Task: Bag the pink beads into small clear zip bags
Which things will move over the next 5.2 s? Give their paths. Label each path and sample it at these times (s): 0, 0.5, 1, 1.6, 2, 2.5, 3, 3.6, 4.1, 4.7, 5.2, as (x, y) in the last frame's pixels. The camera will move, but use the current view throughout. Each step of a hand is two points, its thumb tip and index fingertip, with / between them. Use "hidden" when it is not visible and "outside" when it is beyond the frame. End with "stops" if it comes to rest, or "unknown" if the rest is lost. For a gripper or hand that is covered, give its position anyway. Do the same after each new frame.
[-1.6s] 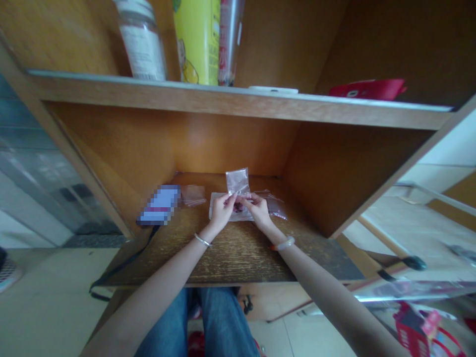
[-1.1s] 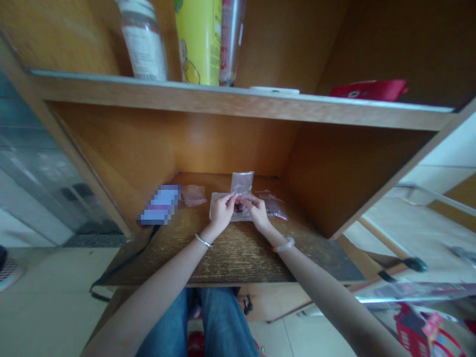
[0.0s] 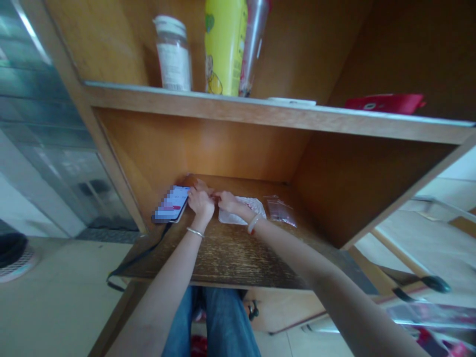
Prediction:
small clear zip bag: hidden hidden (281, 210) (287, 208) (289, 196) (257, 192) (257, 200) (255, 203) (256, 204) (253, 198) (252, 200)
left hand: (208, 195)/(198, 185) (210, 197)/(207, 193) (223, 196)/(227, 186) (224, 194)/(227, 185) (226, 194)/(228, 185) (246, 201)/(251, 189) (245, 200)/(247, 200) (243, 200)/(243, 200) (242, 202)/(249, 201) (245, 204)/(250, 196) (245, 211)/(245, 195)
right hand: (217, 202)/(209, 202) (230, 200)/(224, 199) (284, 209)/(281, 207) (294, 207)/(290, 204) (297, 191)/(300, 195) (258, 190)/(252, 192) (249, 198)/(247, 202) (246, 207)/(244, 210) (245, 208)/(244, 210) (252, 197)/(249, 196) (244, 208)/(253, 197)

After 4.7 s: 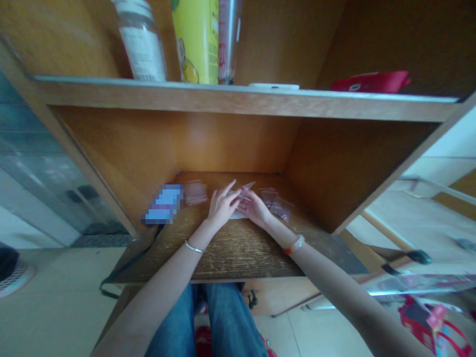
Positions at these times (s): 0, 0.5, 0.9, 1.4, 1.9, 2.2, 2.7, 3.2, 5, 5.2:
small clear zip bag: (245, 191) (245, 194) (241, 190) (238, 181) (238, 184) (239, 181) (240, 181) (244, 180) (193, 188) (196, 192)
left hand: (238, 198)/(242, 190) (238, 205)/(237, 189) (238, 207)/(239, 199) (233, 192)/(236, 193) (228, 190)/(228, 191) (229, 189)/(229, 191) (235, 191)/(234, 195) (239, 193)/(239, 196) (199, 191)/(199, 188) (199, 192)/(198, 186)
right hand: (244, 190)/(241, 190) (237, 202)/(246, 190) (236, 203)/(244, 186) (243, 195)/(242, 194) (245, 195)/(242, 195) (245, 195)/(242, 195) (242, 196)/(240, 197) (241, 195)/(239, 197) unknown

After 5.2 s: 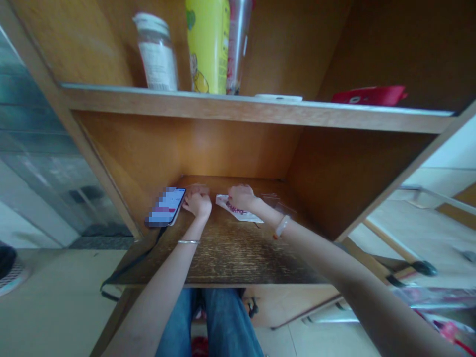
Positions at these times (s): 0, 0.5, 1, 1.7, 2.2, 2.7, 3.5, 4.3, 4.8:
small clear zip bag: (283, 215) (283, 215) (274, 223) (241, 188) (243, 192) (241, 196) (242, 198) (247, 192) (240, 189)
left hand: (202, 195)/(201, 189) (227, 199)/(234, 194) (227, 198)/(233, 193) (237, 196)/(238, 191) (237, 196)/(238, 195) (237, 197)/(239, 195) (235, 197)/(235, 199) (232, 197)/(237, 195) (236, 198)/(239, 187)
right hand: (229, 200)/(232, 200) (290, 213)/(290, 214) (283, 220)/(285, 220) (239, 188)/(240, 190) (242, 192)/(239, 196) (242, 194)/(238, 198) (238, 198)/(238, 201) (241, 198)/(239, 201) (240, 193)/(240, 195)

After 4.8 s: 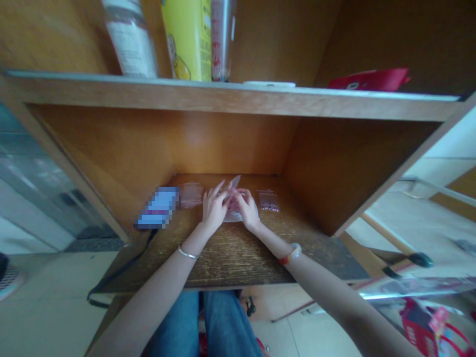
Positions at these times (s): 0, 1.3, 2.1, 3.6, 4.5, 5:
small clear zip bag: (233, 187) (235, 186) (219, 186) (230, 179) (229, 181) (233, 183)
left hand: (230, 196)/(233, 185) (227, 200)/(232, 197) (215, 183)/(216, 188) (225, 191)/(223, 192) (231, 193)/(231, 195) (232, 196)/(231, 197)

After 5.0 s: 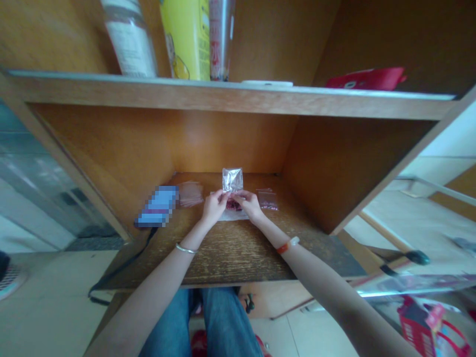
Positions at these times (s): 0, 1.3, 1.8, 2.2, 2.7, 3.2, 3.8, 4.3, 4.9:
small clear zip bag: (232, 181) (188, 191) stops
small clear zip bag: (267, 199) (267, 199) (267, 199) (267, 199) (267, 199) (266, 198) (239, 184) (235, 192) (243, 191)
left hand: (231, 194)/(230, 196) (199, 187)/(200, 182) (223, 192)/(226, 189) (225, 195)/(229, 191) (228, 195)/(231, 192) (228, 195)/(230, 190) (230, 193)/(231, 182) (230, 193)/(231, 189) (229, 193)/(231, 191)

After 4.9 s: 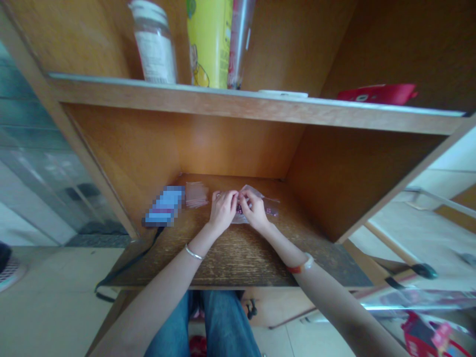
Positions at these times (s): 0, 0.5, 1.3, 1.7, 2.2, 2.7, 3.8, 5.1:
small clear zip bag: (251, 194) (240, 195) (245, 192) (247, 194) (249, 194) (246, 194) (235, 183) (239, 184)
left hand: (236, 196)/(238, 194) (233, 195)/(235, 192) (236, 200)/(240, 189) (239, 202)/(241, 201) (244, 211)/(235, 197) (236, 205)/(238, 202) (229, 192)/(229, 196) (237, 194)/(237, 199)
right hand: (240, 197)/(237, 199) (238, 200)/(237, 204) (245, 190)/(240, 191) (246, 190)/(245, 192) (243, 195)/(259, 184) (236, 200)/(254, 184) (243, 195)/(242, 196) (240, 197)/(239, 199)

